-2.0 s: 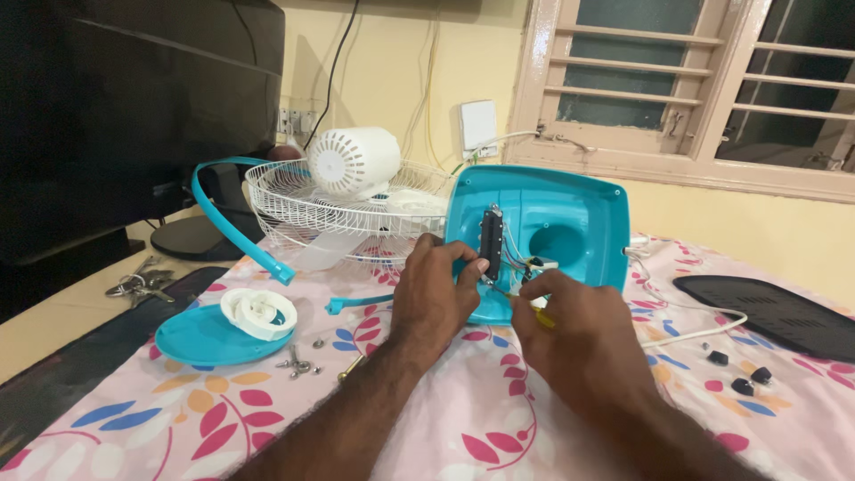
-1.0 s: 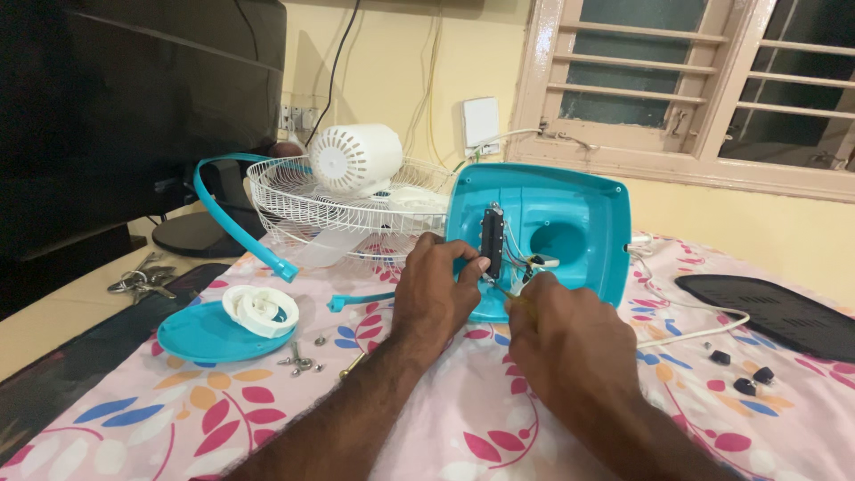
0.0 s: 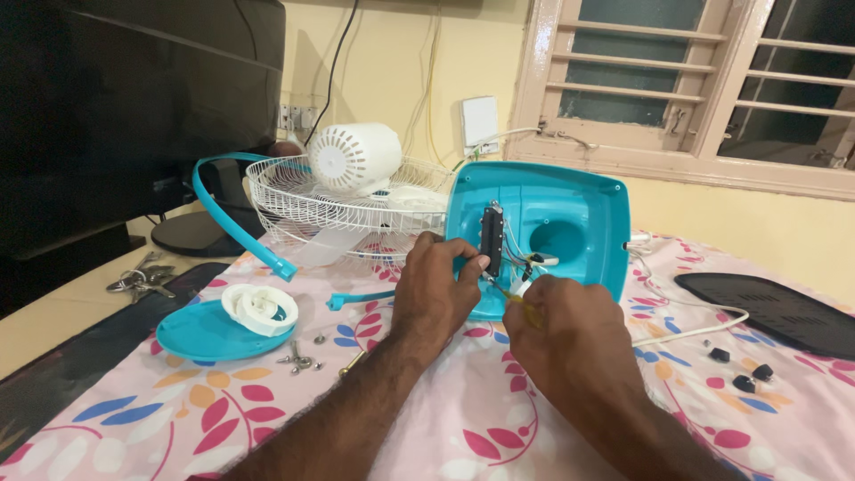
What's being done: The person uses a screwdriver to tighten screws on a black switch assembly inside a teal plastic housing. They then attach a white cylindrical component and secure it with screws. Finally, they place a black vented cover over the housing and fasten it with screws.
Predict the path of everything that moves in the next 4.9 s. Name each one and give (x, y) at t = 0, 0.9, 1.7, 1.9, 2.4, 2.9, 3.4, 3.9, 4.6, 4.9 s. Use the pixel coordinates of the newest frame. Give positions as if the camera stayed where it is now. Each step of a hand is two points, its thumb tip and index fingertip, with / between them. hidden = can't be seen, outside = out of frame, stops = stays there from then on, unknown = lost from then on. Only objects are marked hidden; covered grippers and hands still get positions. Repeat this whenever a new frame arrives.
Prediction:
yellow-handled screwdriver: (524, 307) (523, 302) (524, 304) (513, 271) (525, 293) (523, 297) (510, 289) (513, 292) (511, 294) (526, 304)
right hand: (512, 306)/(529, 309) (517, 305)/(535, 304) (513, 301)/(530, 300) (514, 273)/(541, 302) (515, 295)/(537, 294) (509, 306)/(545, 290) (511, 298)/(540, 315) (519, 294)/(548, 303) (520, 291)/(548, 318) (516, 310)/(551, 305)

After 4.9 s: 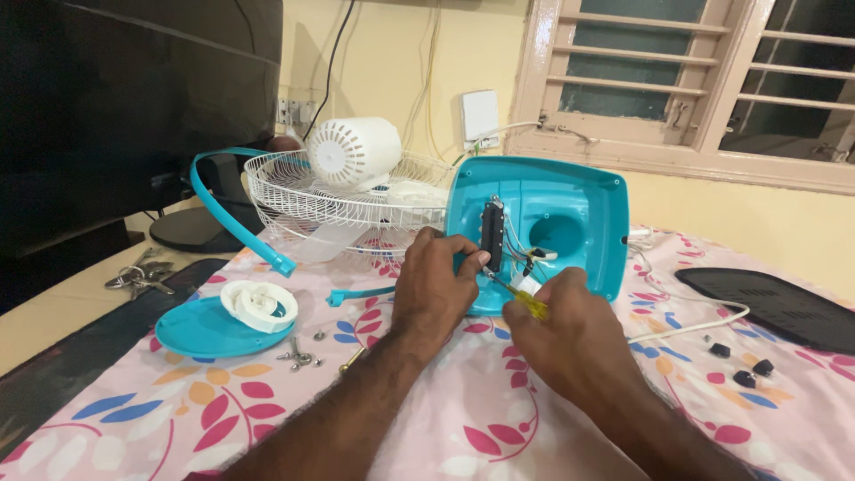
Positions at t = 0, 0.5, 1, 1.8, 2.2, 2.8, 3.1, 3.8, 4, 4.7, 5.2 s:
yellow-handled screwdriver: (526, 301) (522, 300) (529, 295) (514, 293) (519, 295) (515, 296) (510, 294) (531, 211) (556, 209) (545, 211) (537, 212)
right hand: (516, 307)/(552, 302) (507, 299)/(533, 313) (523, 299)/(558, 291) (521, 277)/(542, 314) (518, 302)/(538, 303) (529, 306)/(515, 311) (525, 308)/(507, 296) (541, 220)/(549, 224) (536, 208)/(552, 203) (517, 209)/(544, 218) (521, 210)/(545, 206)

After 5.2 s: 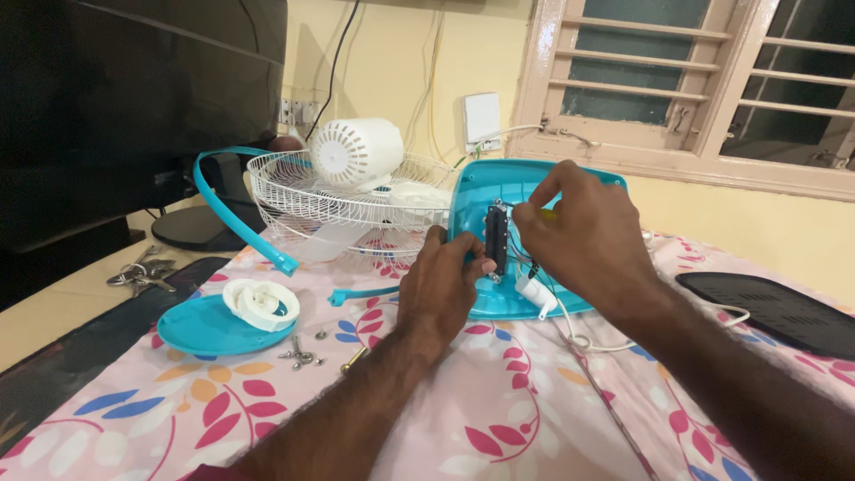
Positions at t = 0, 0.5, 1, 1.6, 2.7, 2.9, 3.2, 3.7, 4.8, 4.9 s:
yellow-handled screwdriver: (541, 214) (543, 208) (550, 210) (538, 210) (521, 202) (526, 201) (540, 205) (520, 205) (532, 217) (530, 220)
right hand: (525, 211)/(548, 208) (515, 203)/(541, 220) (519, 210)/(546, 207) (535, 219)/(560, 222) (524, 195)/(549, 208) (527, 187)/(567, 210) (528, 204)/(561, 188) (528, 195)/(558, 226) (543, 209)/(541, 247) (542, 207)/(544, 248)

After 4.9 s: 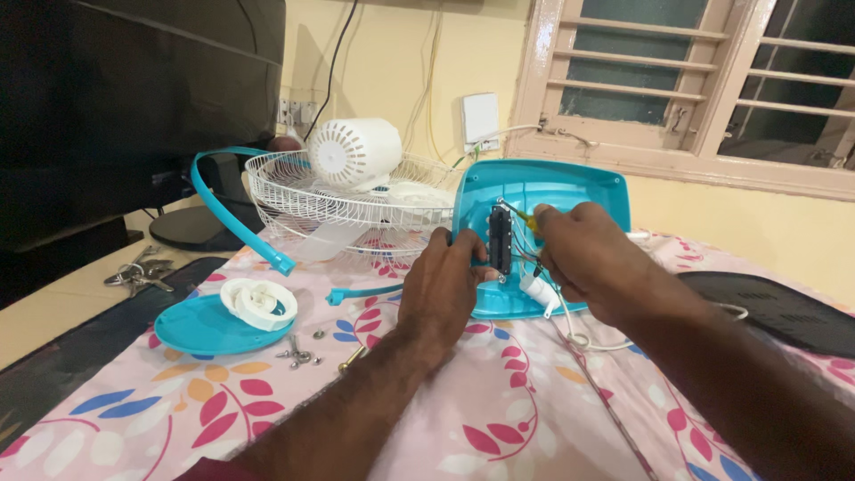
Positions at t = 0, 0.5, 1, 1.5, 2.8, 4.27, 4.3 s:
yellow-handled screwdriver: (529, 220) (538, 211) (516, 204) (511, 215) (521, 213) (512, 208) (512, 209)
left hand: (493, 271)/(477, 253) (491, 275)/(479, 243) (492, 276)/(482, 242) (493, 274)/(484, 238) (467, 282)/(486, 214) (491, 280)/(484, 205) (491, 281)/(483, 205)
right hand: (541, 207)/(543, 248) (540, 218)/(556, 231) (526, 196)/(560, 222) (521, 227)/(552, 226) (533, 214)/(526, 232) (521, 208)/(535, 236) (524, 208)/(534, 236)

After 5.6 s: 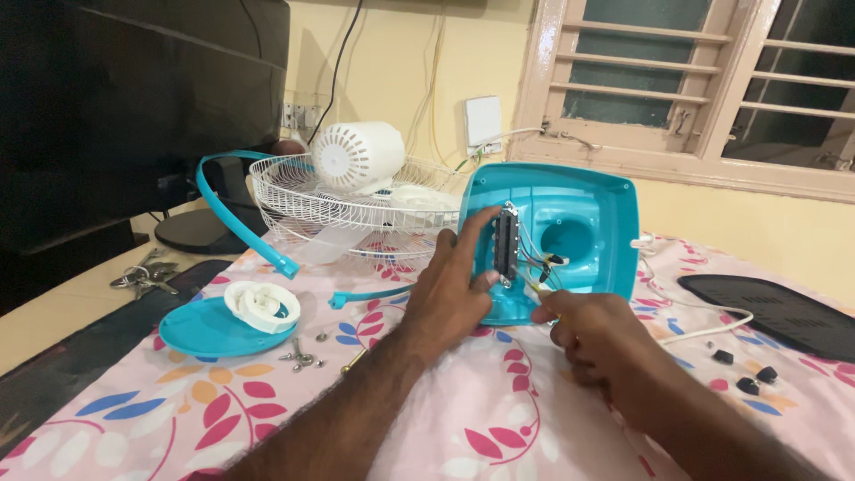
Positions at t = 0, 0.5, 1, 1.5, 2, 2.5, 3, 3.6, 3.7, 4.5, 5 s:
yellow-handled screwdriver: (538, 289) (533, 303) (534, 304) (536, 305) (541, 310) (521, 292) (522, 297) (519, 295) (517, 294) (585, 293) (545, 270)
white cylindrical capacitor: (538, 291) (538, 291) (538, 291) (538, 291) (538, 291) (538, 291) (538, 291) (538, 291) (538, 291) (538, 291) (516, 303)
left hand: (493, 282)/(493, 209) (493, 274)/(489, 211) (499, 272)/(474, 180) (502, 265)/(465, 229) (499, 266)/(468, 255) (497, 269)/(467, 240) (497, 271)/(467, 238) (500, 273)/(468, 240) (498, 273)/(466, 241) (450, 240)/(427, 230) (451, 245)/(431, 233)
right hand: (552, 312)/(543, 327) (539, 303)/(545, 337) (545, 300)/(543, 335) (545, 308)/(545, 337) (528, 312)/(544, 310) (521, 294)/(537, 314) (536, 295)/(528, 311) (541, 298)/(571, 308) (547, 299)/(574, 311) (588, 259)/(569, 292) (535, 269)/(534, 309)

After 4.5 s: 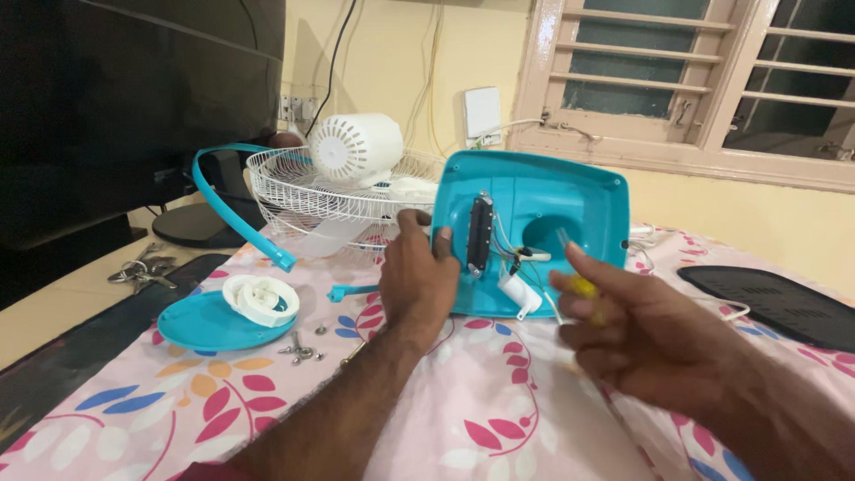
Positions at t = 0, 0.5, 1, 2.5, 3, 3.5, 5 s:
yellow-handled screwdriver: (583, 285) (543, 262) (563, 275) (579, 261) (585, 253) (591, 244) (568, 224)
white cylindrical capacitor: (520, 294) (514, 294) (517, 257) (541, 241) (530, 247) (552, 244) (524, 233)
left hand: (447, 232)/(424, 223) (448, 237)/(428, 226) (457, 240)/(434, 227) (461, 245)/(440, 239) (456, 241)/(442, 226) (455, 247)/(438, 238) (515, 231)/(507, 211)
right hand: (586, 250)/(566, 283) (532, 261)/(532, 301) (547, 243)/(539, 259) (548, 244)/(552, 255) (546, 242)/(546, 249) (563, 257)/(575, 245) (539, 230)/(548, 222)

